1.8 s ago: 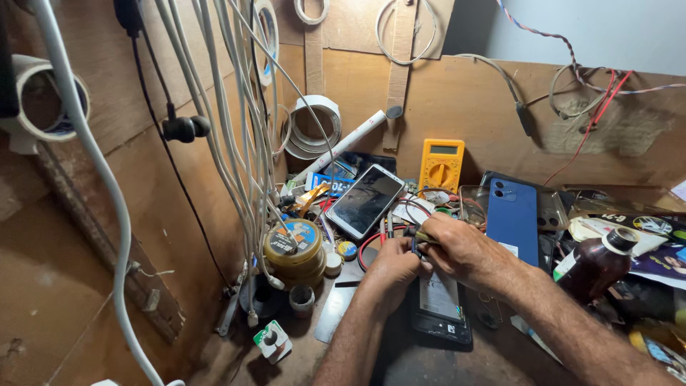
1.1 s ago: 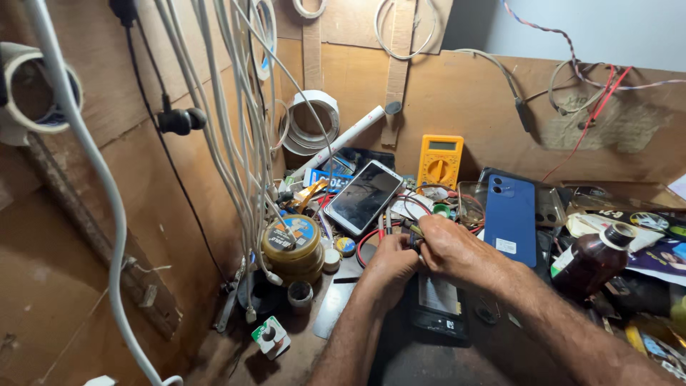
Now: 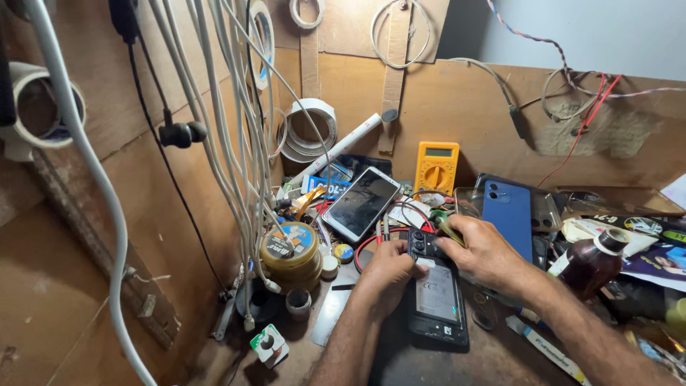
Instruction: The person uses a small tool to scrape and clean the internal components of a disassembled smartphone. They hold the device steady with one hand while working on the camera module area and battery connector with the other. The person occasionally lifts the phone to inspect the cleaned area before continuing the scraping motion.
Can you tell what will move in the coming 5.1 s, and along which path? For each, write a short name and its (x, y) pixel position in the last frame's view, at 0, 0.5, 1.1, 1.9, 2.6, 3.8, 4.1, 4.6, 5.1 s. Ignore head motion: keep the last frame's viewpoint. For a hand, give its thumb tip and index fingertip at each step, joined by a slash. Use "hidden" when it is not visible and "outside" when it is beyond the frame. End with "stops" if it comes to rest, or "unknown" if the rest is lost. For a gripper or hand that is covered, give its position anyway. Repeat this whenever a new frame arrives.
black smartphone with exposed battery: (436, 289) (432, 273) (480, 277) (484, 257) (477, 252) (416, 263) (415, 265) (425, 296) (429, 302)
small yellow screwdriver with black cap: (450, 232) (530, 242) (546, 241) (542, 239) (540, 242) (485, 300) (473, 300) (501, 299) (510, 266)
left hand: (424, 269)/(429, 255) (427, 263)/(423, 229) (452, 293)/(477, 279) (443, 283)/(495, 248) (464, 272)/(479, 240) (401, 247)/(403, 231) (399, 250)/(402, 233) (418, 270)/(414, 236) (422, 273)/(420, 234)
right hand: (439, 242)/(449, 239) (507, 231)/(508, 235) (527, 227)/(531, 233) (524, 229)/(529, 236) (520, 232)/(524, 237) (468, 324)/(474, 310) (464, 320)/(474, 310) (484, 310)/(493, 308) (497, 276)/(497, 276)

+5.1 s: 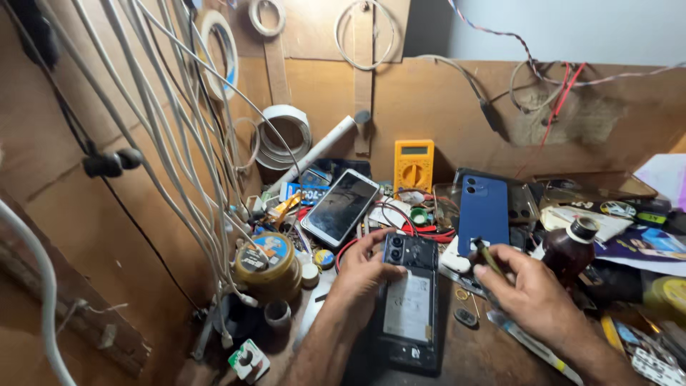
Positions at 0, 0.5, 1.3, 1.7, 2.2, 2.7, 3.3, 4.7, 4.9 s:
black smartphone with exposed battery: (409, 301) (410, 298) (412, 290) (411, 289) (412, 290) (413, 290) (412, 292) (416, 284) (414, 283)
small yellow screwdriver with black cap: (489, 258) (449, 203) (434, 207) (428, 207) (425, 208) (420, 210) (409, 208) (441, 202) (421, 206)
right hand: (476, 270)/(477, 269) (441, 202)/(443, 194) (428, 209)/(456, 174) (419, 212)/(444, 179) (416, 215)/(439, 180) (411, 217)/(431, 179) (404, 221)/(410, 182) (435, 206)/(468, 171) (414, 214)/(437, 176)

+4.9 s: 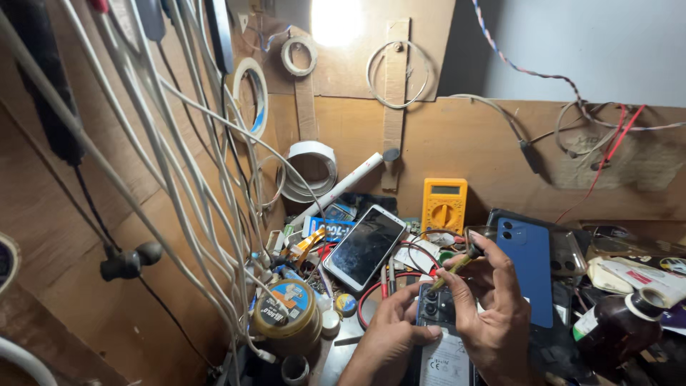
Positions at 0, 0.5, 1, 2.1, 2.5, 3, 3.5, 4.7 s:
black smartphone with exposed battery: (444, 347) (441, 349) (442, 352) (443, 358) (444, 360) (445, 360) (443, 360) (441, 367)
small yellow screwdriver with black cap: (456, 268) (447, 273) (439, 269) (437, 275) (436, 276) (437, 278) (439, 278) (447, 293)
left hand: (435, 335)/(435, 286) (435, 336)/(435, 287) (435, 337)/(438, 290) (436, 339)/(440, 299) stops
right hand: (446, 276)/(474, 235) (443, 279)/(466, 240) (426, 287)/(442, 246) (439, 269)/(444, 237) (441, 271)/(449, 233) (433, 266)/(443, 236) (446, 268)/(453, 233) (430, 305)/(435, 295)

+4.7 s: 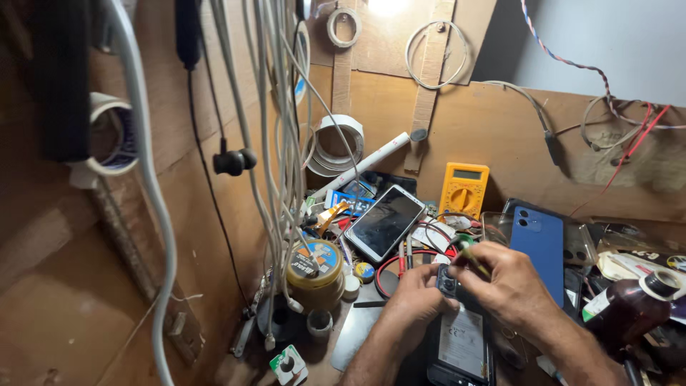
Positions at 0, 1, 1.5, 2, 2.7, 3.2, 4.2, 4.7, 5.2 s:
black smartphone with exposed battery: (462, 330) (462, 331) (463, 332) (461, 330) (460, 334) (461, 333) (463, 336) (466, 324) (461, 297)
small yellow screwdriver with black cap: (474, 263) (442, 261) (452, 259) (440, 261) (435, 265) (445, 255) (526, 321) (537, 258) (513, 256)
left hand: (456, 304)/(460, 274) (451, 303)/(448, 273) (453, 307)/(453, 276) (453, 304)/(451, 273) (452, 302)/(448, 274) (452, 306)/(447, 276) (453, 307)/(446, 276) (452, 299)/(453, 266) (457, 280)/(448, 246)
right hand: (457, 272)/(460, 265) (445, 280)/(446, 268) (451, 277)/(451, 265) (449, 279)/(447, 269) (443, 281)/(449, 272) (448, 277)/(454, 272) (520, 345)/(537, 343) (513, 259)/(513, 269) (502, 255)/(492, 267)

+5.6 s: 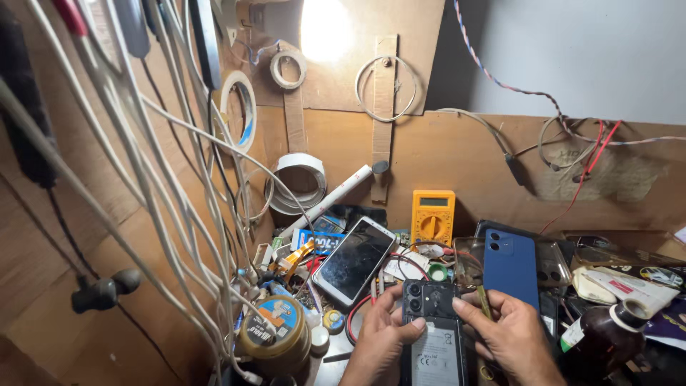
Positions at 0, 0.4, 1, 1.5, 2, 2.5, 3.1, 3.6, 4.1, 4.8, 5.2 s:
black smartphone with exposed battery: (433, 341) (433, 344) (432, 342) (433, 347) (432, 348) (435, 347) (439, 355) (439, 357) stops
small yellow screwdriver with black cap: (485, 300) (485, 300) (481, 299) (479, 307) (478, 307) (483, 282) (472, 298) (466, 302) (460, 305) (465, 300) (471, 302)
left hand: (422, 324)/(413, 290) (422, 325)/(416, 289) (420, 322)/(413, 289) (421, 322)/(417, 287) (420, 329)/(417, 287) (423, 330)/(418, 289) (424, 337)/(412, 286) stops
right hand: (459, 305)/(458, 307) (461, 307)/(458, 304) (465, 304)/(454, 304) (456, 306)/(452, 310) (459, 311)/(452, 309) (473, 296)/(466, 284) (464, 308)/(501, 263) (457, 310)/(483, 271) (448, 313)/(476, 274) (452, 306)/(483, 267) (460, 307)/(493, 266)

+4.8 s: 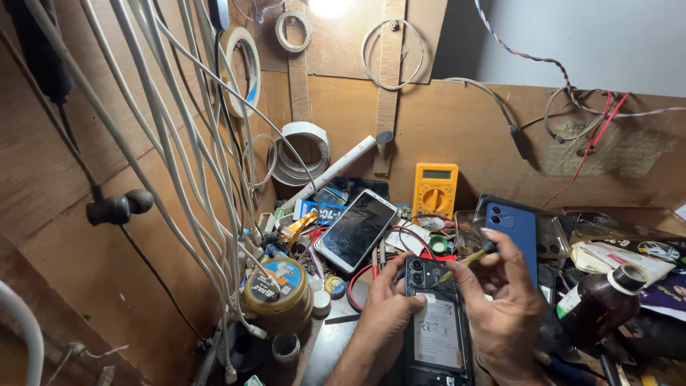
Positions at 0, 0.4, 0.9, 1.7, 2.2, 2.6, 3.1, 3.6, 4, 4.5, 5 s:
small yellow screwdriver with black cap: (467, 261) (473, 262) (470, 263) (455, 263) (457, 260) (456, 260) (471, 258) (461, 261) (463, 254) (479, 252) (514, 252)
right hand: (454, 267)/(487, 229) (462, 267)/(497, 227) (458, 269)/(490, 233) (446, 274)/(468, 229) (453, 269)/(473, 226) (455, 264)/(471, 224) (459, 265)/(493, 224) (448, 267)/(477, 229) (443, 271)/(478, 226) (482, 252)/(512, 217) (517, 251)/(554, 223)

